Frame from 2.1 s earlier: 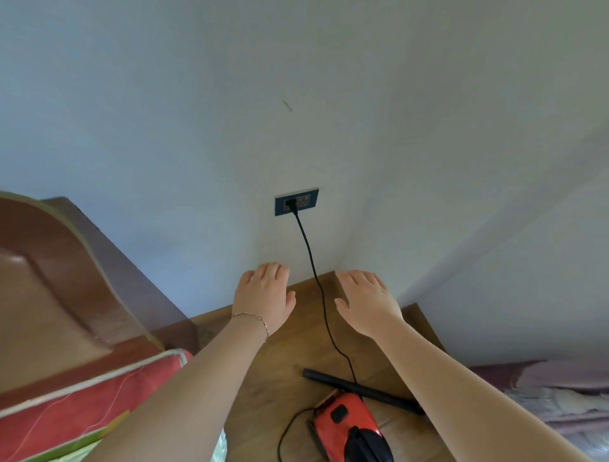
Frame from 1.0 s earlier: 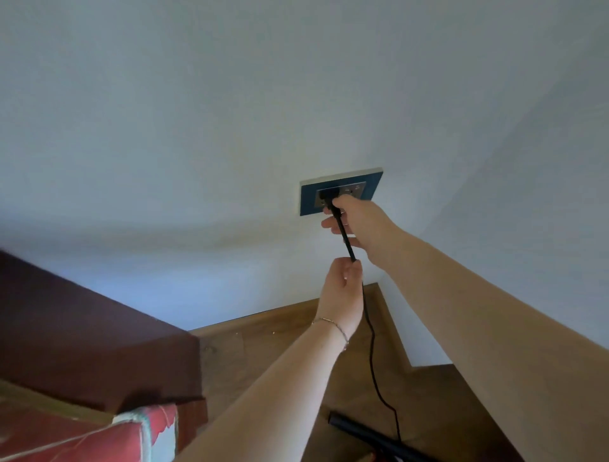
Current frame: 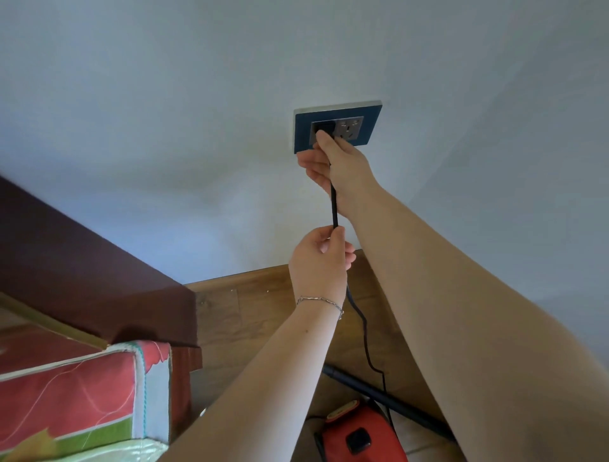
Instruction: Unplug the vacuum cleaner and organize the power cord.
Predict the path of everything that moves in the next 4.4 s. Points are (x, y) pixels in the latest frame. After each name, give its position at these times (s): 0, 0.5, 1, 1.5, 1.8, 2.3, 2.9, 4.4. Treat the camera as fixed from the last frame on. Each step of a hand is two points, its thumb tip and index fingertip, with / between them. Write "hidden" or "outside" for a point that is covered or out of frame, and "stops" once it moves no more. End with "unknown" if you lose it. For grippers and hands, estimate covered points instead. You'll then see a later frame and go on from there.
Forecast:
black power cord with plug: (340, 257) (334, 253) (365, 301) (416, 394) (423, 450) outside outside outside
left hand: (335, 224)/(345, 230) (330, 231)/(342, 238) (373, 322)/(386, 332) (434, 453)/outside outside outside outside outside
right hand: (318, 135)/(312, 145) (320, 137)/(312, 149) (357, 223)/(352, 223) (482, 364)/(467, 357) (496, 457)/(486, 451) outside outside outside

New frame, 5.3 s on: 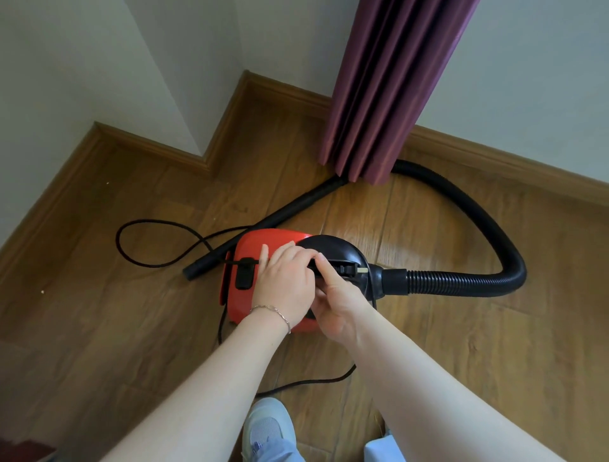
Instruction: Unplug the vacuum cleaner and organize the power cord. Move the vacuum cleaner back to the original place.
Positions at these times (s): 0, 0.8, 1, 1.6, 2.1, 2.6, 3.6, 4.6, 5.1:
red and black vacuum cleaner: (303, 280) (299, 280) (301, 274) (280, 273) (276, 277) (279, 266) (280, 265) (401, 264) outside
black power cord with plug: (314, 267) (321, 261) (327, 253) (304, 258) (299, 254) (286, 263) (288, 260) (407, 267) outside
black vacuum hose with tube: (266, 224) (266, 224) (266, 224) (266, 224) (266, 224) (257, 213) (239, 215) (344, 247) (537, 276)
left hand: (301, 259)/(316, 246) (316, 253)/(324, 247) (319, 247)/(326, 248) (301, 251)/(285, 266) (295, 238)/(295, 243) (256, 213)/(258, 210) (236, 229)/(233, 218) (363, 214)/(367, 202) (537, 236)/(560, 234)
right hand: (313, 255)/(301, 261) (318, 264)/(308, 262) (322, 257)/(315, 254) (301, 259)/(296, 292) (301, 254)/(292, 253) (294, 252)/(283, 249) (294, 252)/(285, 247) (432, 259)/(423, 245) outside

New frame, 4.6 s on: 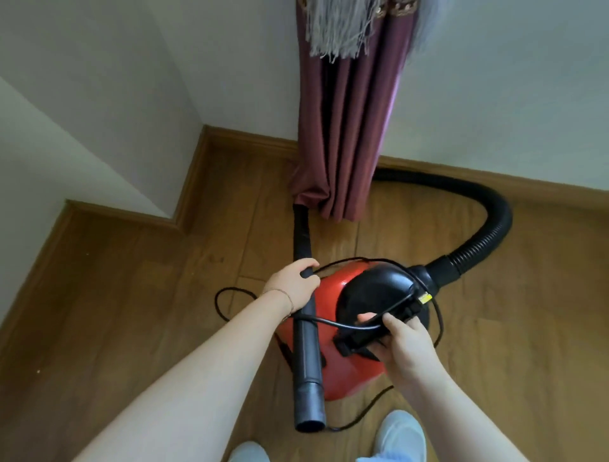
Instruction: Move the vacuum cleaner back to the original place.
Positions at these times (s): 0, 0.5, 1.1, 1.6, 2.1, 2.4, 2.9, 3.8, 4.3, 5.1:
red and black vacuum cleaner: (354, 322) (566, 413) outside outside hidden hidden hidden hidden hidden hidden
black power cord with plug: (357, 327) (571, 399) outside outside hidden hidden hidden hidden hidden hidden
black vacuum hose with tube: (304, 305) (438, 342) outside outside hidden hidden hidden hidden hidden hidden
left hand: (316, 274)/(322, 258) (445, 314)/(472, 302) outside outside unknown
right hand: (379, 316)/(370, 305) (603, 360)/outside outside outside unknown

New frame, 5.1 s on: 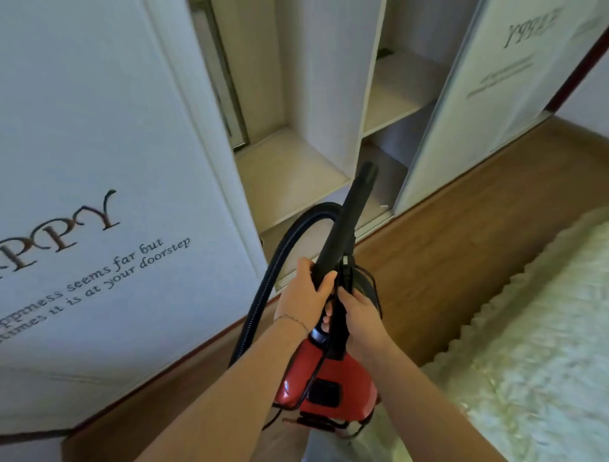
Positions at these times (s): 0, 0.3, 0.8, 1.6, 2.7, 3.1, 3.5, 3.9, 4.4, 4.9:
red and black vacuum cleaner: (333, 357) (397, 282) (479, 200) outside outside outside outside outside outside outside
black power cord with plug: (320, 367) (381, 291) (467, 206) outside outside outside outside outside outside outside
black vacuum hose with tube: (324, 269) (389, 210) (476, 151) outside outside outside outside outside outside outside
left hand: (333, 268)/(318, 267) (403, 208)/(388, 207) (487, 152)/(477, 149) outside outside outside outside outside outside outside
right hand: (336, 288)/(324, 294) (400, 227)/(389, 228) (493, 164)/(483, 162) outside outside outside outside outside outside outside

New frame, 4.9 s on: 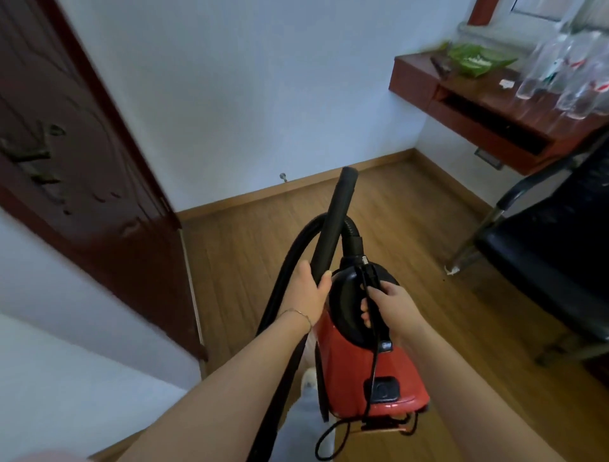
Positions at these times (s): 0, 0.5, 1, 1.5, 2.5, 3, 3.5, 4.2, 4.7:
red and black vacuum cleaner: (366, 348) (371, 216) (371, 160) (357, 139) (299, 148) (301, 182) (300, 195) stops
black power cord with plug: (374, 367) (386, 221) (381, 160) (370, 138) (302, 147) (303, 180) (301, 196) stops
black vacuum hose with tube: (319, 267) (337, 177) (340, 135) (328, 123) (284, 125) (291, 157) (291, 173) (289, 178) (288, 181)
left hand: (328, 269)/(318, 271) (344, 176)/(336, 181) (347, 132)/(337, 136) (334, 118)/(326, 122) (287, 123)/(282, 124) (293, 154)/(289, 155) (294, 170)/(290, 172) (289, 179)/(284, 175) (289, 180)/(285, 177)
right hand: (367, 288)/(357, 288) (371, 180)/(367, 191) (360, 136)/(358, 145) (345, 122)/(343, 130) (293, 135)/(292, 140) (296, 169)/(295, 173) (294, 183)/(293, 188) stops

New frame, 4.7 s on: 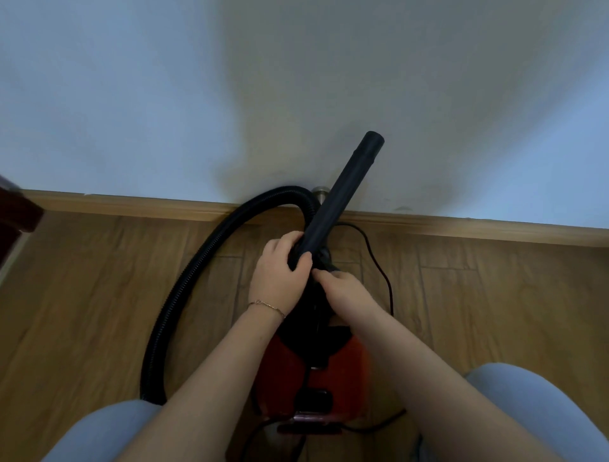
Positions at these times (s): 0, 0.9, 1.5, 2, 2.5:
left hand: (308, 250)/(304, 228) (305, 251)/(294, 224) (301, 255)/(284, 226) (307, 261)/(286, 231) (314, 265)/(298, 236)
right hand: (312, 269)/(309, 282) (314, 237)/(322, 233) (318, 244)/(323, 227) (313, 255)/(317, 237) (320, 257)/(322, 244)

